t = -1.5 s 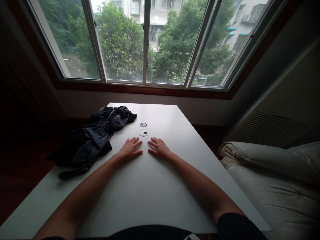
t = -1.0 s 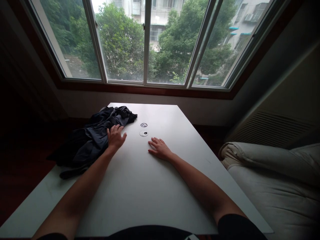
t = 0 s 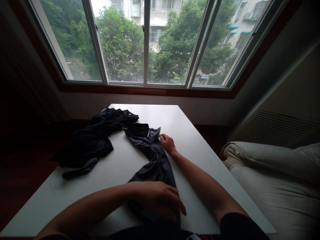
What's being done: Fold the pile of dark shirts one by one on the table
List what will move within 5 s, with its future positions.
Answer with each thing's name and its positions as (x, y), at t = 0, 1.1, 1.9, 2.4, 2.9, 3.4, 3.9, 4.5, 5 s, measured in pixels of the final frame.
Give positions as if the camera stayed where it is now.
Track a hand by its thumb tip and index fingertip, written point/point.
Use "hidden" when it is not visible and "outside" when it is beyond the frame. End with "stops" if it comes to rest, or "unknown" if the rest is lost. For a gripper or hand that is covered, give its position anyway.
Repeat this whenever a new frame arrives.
dark grey polo shirt: (156, 163) (142, 160) (145, 159) (149, 160) (150, 163) (151, 163) (154, 168) (155, 164) (156, 161)
left hand: (176, 220)/(186, 217) (122, 137)/(126, 135) (123, 138)/(118, 135) (142, 149)/(144, 148) (144, 193)/(146, 191) (146, 202)/(148, 202) (120, 217)/(128, 218) (142, 136)/(141, 132) (128, 126)/(126, 120)
right hand: (161, 136)/(158, 136) (180, 133)/(179, 131) (165, 147)/(168, 148) (167, 138)/(168, 139) (183, 134)/(185, 132) (155, 160)/(153, 161) (198, 203)/(198, 214) (168, 136)/(169, 132) (171, 137)/(172, 133)

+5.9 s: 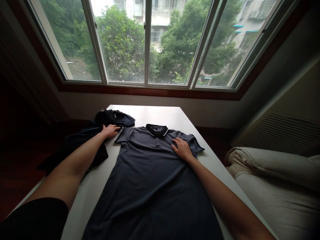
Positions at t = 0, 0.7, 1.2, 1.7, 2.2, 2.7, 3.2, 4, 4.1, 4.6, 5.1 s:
dark grey polo shirt: (154, 175) (157, 169) (152, 171) (153, 171) (155, 166) (155, 163) (155, 165) (159, 171) (159, 171) (160, 168) (157, 169)
left hand: (118, 132)/(119, 129) (130, 127)/(132, 125) (133, 132)/(130, 128) (133, 134)/(131, 128) (148, 132)/(144, 127) (151, 143)/(152, 138) (167, 223)/(177, 197) (162, 179)/(169, 166) (156, 160)/(159, 150) (144, 141)/(143, 135) (142, 141)/(142, 137)
right hand: (172, 146)/(173, 141) (176, 139)/(177, 135) (179, 140)/(181, 135) (178, 136)/(180, 132) (162, 132)/(164, 127) (169, 133)/(169, 131) (165, 160)/(164, 151) (186, 149)/(183, 145) (190, 141)/(190, 137) (190, 133)/(191, 133) (185, 133)/(190, 131)

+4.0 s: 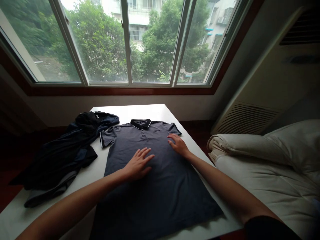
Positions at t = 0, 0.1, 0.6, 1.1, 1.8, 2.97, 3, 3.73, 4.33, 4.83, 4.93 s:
left hand: (150, 170)/(155, 157) (143, 155)/(145, 145) (131, 139)/(129, 133) (128, 139)/(129, 135) (126, 141)/(128, 137) (126, 142)/(128, 137) (126, 142)/(128, 137) (127, 142)/(129, 138) (113, 133)/(107, 131) (112, 127)/(112, 126) (119, 127)/(117, 124)
right hand: (169, 140)/(167, 137) (172, 133)/(173, 130) (173, 126)/(174, 126) (169, 126)/(173, 124) (172, 125)/(174, 123) (161, 128)/(162, 128) (161, 127)/(162, 127) (155, 130)/(157, 126) (161, 128)/(162, 127) stops

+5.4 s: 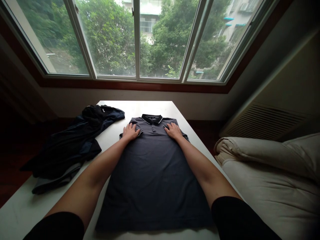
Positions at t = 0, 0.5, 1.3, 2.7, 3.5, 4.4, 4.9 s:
dark grey polo shirt: (151, 161) (151, 160) (151, 159) (154, 166) (148, 170) (145, 161) (148, 150)
left hand: (140, 130)/(136, 125) (133, 125)/(128, 121) (139, 124)/(131, 120) (227, 238)/(223, 219) outside (174, 222)/(185, 201) (161, 174)/(166, 161)
right hand: (165, 128)/(168, 124) (165, 129)/(167, 124) (165, 124)/(167, 124) (175, 127)/(178, 125) (162, 119)/(163, 115) (146, 128)/(152, 121) (149, 122)/(150, 118)

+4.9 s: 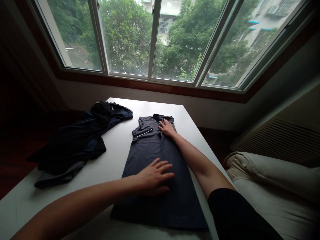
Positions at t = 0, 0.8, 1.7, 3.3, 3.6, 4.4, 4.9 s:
dark grey polo shirt: (155, 158) (157, 159) (161, 164) (170, 167) (170, 167) (168, 166) (165, 166)
left hand: (170, 191)/(176, 176) (142, 123)/(143, 121) (141, 124)/(138, 118) (160, 123)/(161, 119) (159, 124)/(162, 119) (158, 128)/(155, 123) (165, 139)/(166, 132)
right hand: (159, 127)/(160, 121) (125, 178)/(121, 166) (128, 223)/(141, 209) (192, 232)/(183, 231) (193, 234)/(187, 235) outside/(143, 210) (156, 225)/(150, 206)

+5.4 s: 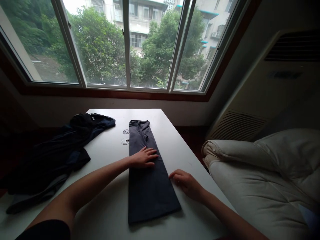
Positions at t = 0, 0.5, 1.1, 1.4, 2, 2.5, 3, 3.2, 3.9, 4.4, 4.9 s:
dark grey polo shirt: (146, 164) (148, 171) (145, 175) (146, 180) outside (145, 184) (144, 182) (144, 182) (144, 181) (144, 179) (144, 177)
left hand: (154, 165)/(158, 156) (131, 215)/(149, 206) (130, 210)/(144, 204) (128, 223)/(145, 220) outside (130, 158)/(128, 151) (128, 160)/(132, 156) (129, 161)/(133, 156) (130, 162)/(134, 157) (131, 161)/(132, 151) (137, 164)/(139, 155)
right hand: (181, 183)/(177, 187) (174, 207)/(164, 196) (167, 211)/(158, 207) (167, 218)/(159, 214) outside (159, 155)/(159, 154) (157, 158)/(153, 156) (154, 160)/(150, 157) (154, 157)/(151, 152) (157, 153)/(155, 147) (141, 166)/(141, 156)

